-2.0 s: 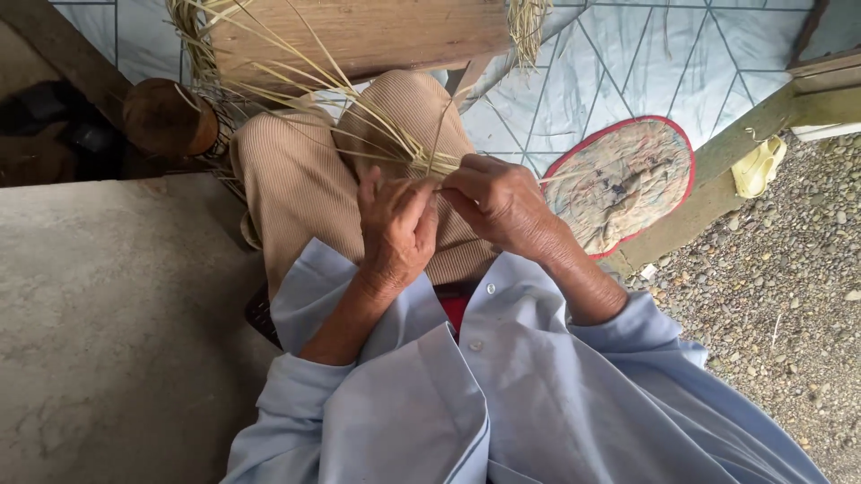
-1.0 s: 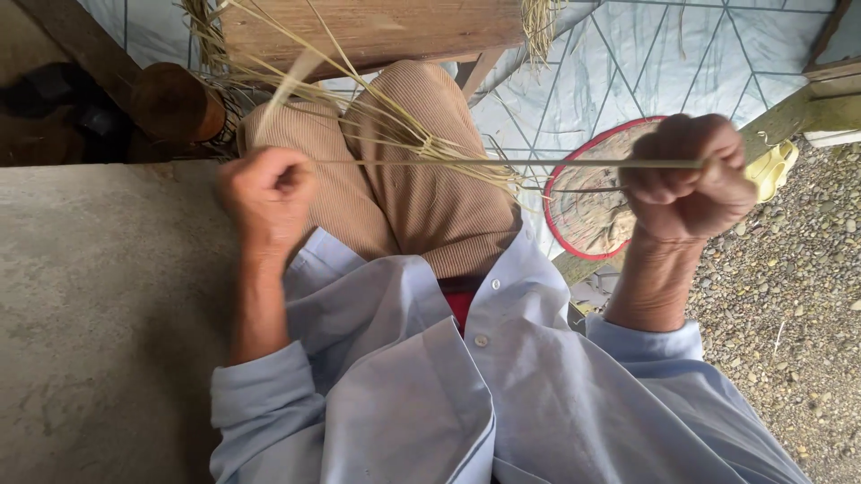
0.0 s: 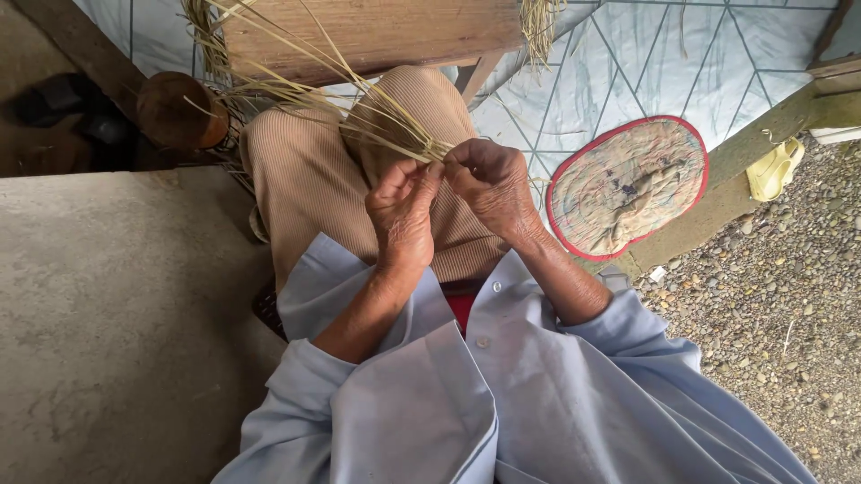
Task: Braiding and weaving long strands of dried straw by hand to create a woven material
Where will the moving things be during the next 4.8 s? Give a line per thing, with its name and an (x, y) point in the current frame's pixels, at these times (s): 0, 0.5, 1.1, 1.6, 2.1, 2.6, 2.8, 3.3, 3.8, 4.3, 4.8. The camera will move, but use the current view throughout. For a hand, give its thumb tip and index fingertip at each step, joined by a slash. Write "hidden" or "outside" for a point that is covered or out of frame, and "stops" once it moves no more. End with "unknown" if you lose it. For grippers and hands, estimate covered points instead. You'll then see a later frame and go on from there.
single long straw strand: (439, 160) (399, 143) (366, 174) (398, 162) (407, 161) (410, 167) (434, 164) (455, 181) (439, 159) (442, 169) (303, 187)
left hand: (444, 159)/(436, 158) (312, 153)/(304, 150) (366, 177)/(359, 167) (390, 164)/(380, 156) (367, 174)/(361, 175) (321, 155)/(335, 157) (339, 156)/(389, 159) (433, 164)/(430, 171) (298, 118)/(333, 127) (435, 156)/(425, 160) (182, 209)/(181, 207)
right hand: (447, 167)/(445, 169) (503, 139)/(495, 136) (481, 115)/(466, 109) (411, 173)/(401, 169) (457, 148)/(450, 148) (506, 173)/(495, 175) (502, 184)/(498, 186) (497, 201)/(493, 204) (497, 178)/(491, 182) (466, 168)/(462, 175) (539, 153)/(531, 155)

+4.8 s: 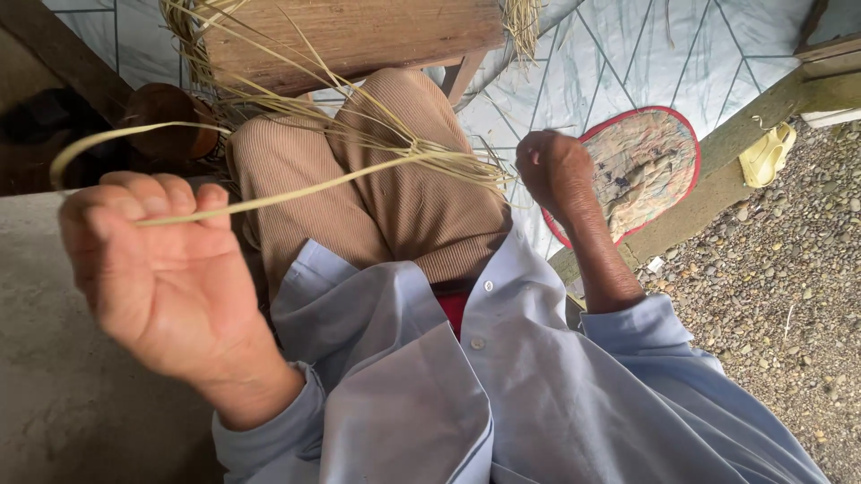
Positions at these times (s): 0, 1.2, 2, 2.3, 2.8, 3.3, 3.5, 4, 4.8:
partly woven bundle of straw strands: (414, 151) (414, 151) (414, 151) (414, 151) (414, 151) (414, 151) (414, 151) (416, 145) (410, 174)
single long straw strand: (289, 195) (409, 221) (391, 186) (431, 172) (439, 145) (425, 146) (410, 153) (390, 138) hidden
left hand: (162, 224)/(161, 221) (408, 162)/(411, 172) (188, 78)/(198, 101) (176, 62)/(150, 79) (410, 138)/(429, 141) (406, 161)/(400, 172) (371, 178)/(364, 185) (369, 154)/(372, 155) (406, 179)/(401, 174)
right hand: (528, 151)/(520, 153) (434, 239)/(445, 246) (691, 276)/(684, 277) (724, 241)/(733, 247) (445, 152)/(446, 152) (484, 106)/(479, 104) (560, 71)/(549, 72) (429, 166)/(432, 127) (435, 194)/(425, 181)

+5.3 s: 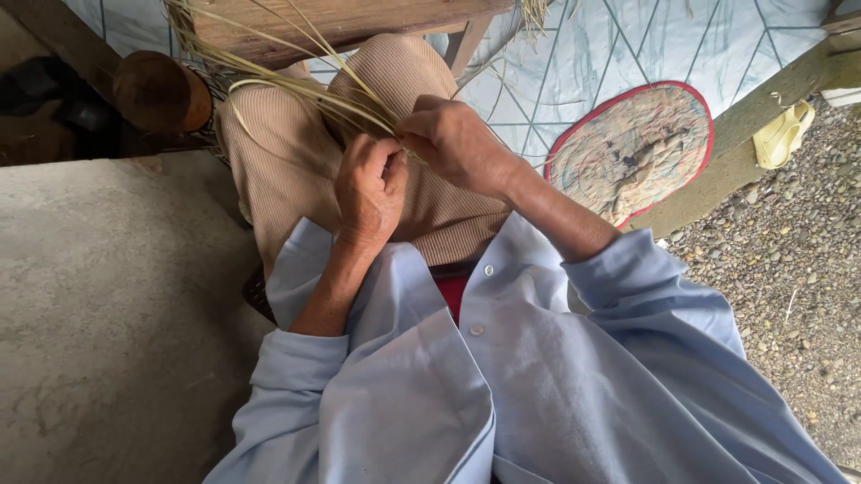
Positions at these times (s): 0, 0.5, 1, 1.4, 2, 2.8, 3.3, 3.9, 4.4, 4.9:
right hand: (407, 145)/(403, 143) (403, 148)/(408, 147) (409, 169)/(413, 161) (432, 160)/(429, 155) (426, 158)/(424, 156) (430, 148)/(418, 139) (405, 127)/(426, 135) (409, 149)/(425, 151) (419, 181)/(403, 161) (431, 169)/(433, 155)

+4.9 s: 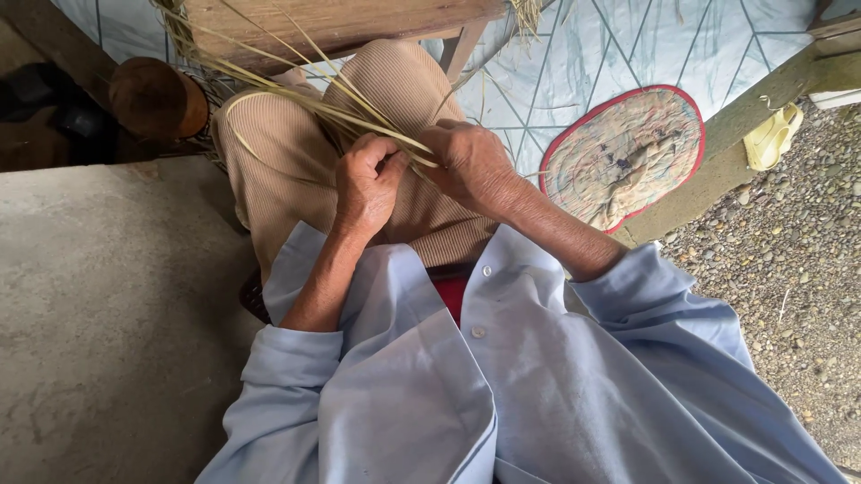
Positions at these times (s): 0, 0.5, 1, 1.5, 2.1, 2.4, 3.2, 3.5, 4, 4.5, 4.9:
right hand: (426, 171)/(428, 156) (419, 178)/(427, 179) (401, 150)/(400, 147) (404, 133)/(426, 144) (407, 135)/(415, 135) (411, 173)/(409, 159) (424, 153)/(437, 138) (427, 150)/(444, 145) (433, 143)/(440, 142) (419, 125)/(423, 126) (411, 151)/(434, 151)

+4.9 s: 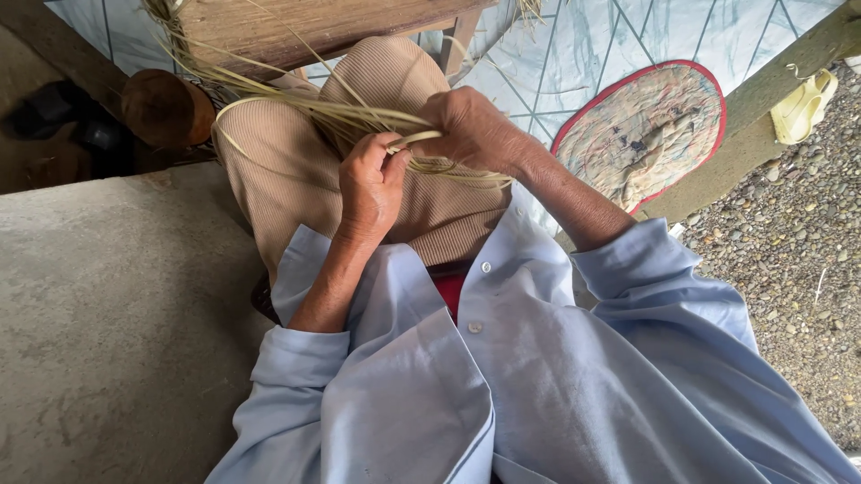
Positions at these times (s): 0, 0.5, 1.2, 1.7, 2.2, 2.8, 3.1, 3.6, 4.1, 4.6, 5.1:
partly woven bundle of straw strands: (400, 147) (402, 148) (408, 153) (410, 156) (401, 154) (405, 152) (403, 158) (387, 174) (395, 136) (390, 129) (390, 124)
left hand: (406, 151)/(399, 140) (402, 146)/(400, 147) (406, 148)/(401, 146) (396, 136)/(396, 141) (358, 122)/(356, 136) (396, 153)/(391, 153) (396, 156)/(390, 160) (408, 137)/(390, 122) unknown
right hand: (404, 148)/(427, 147) (422, 170)/(442, 167) (541, 146)/(540, 141) (423, 171)/(418, 164) (422, 170)/(414, 165) (421, 167)/(415, 164) (423, 161)/(430, 174) (414, 186)/(415, 182) (415, 144)/(436, 150) (410, 138)/(424, 143) (408, 135)/(422, 142)

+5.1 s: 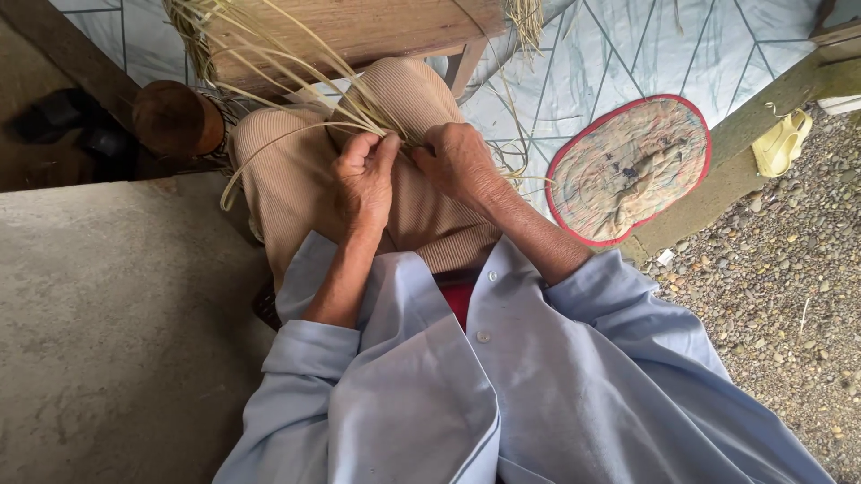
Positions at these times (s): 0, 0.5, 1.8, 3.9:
left hand: (408, 140)/(395, 139) (401, 142)/(393, 131) outside/(207, 19) (412, 160)/(395, 179)
right hand: (418, 152)/(431, 159) (416, 153)/(400, 129) (423, 159)/(418, 152) outside/(656, 0)

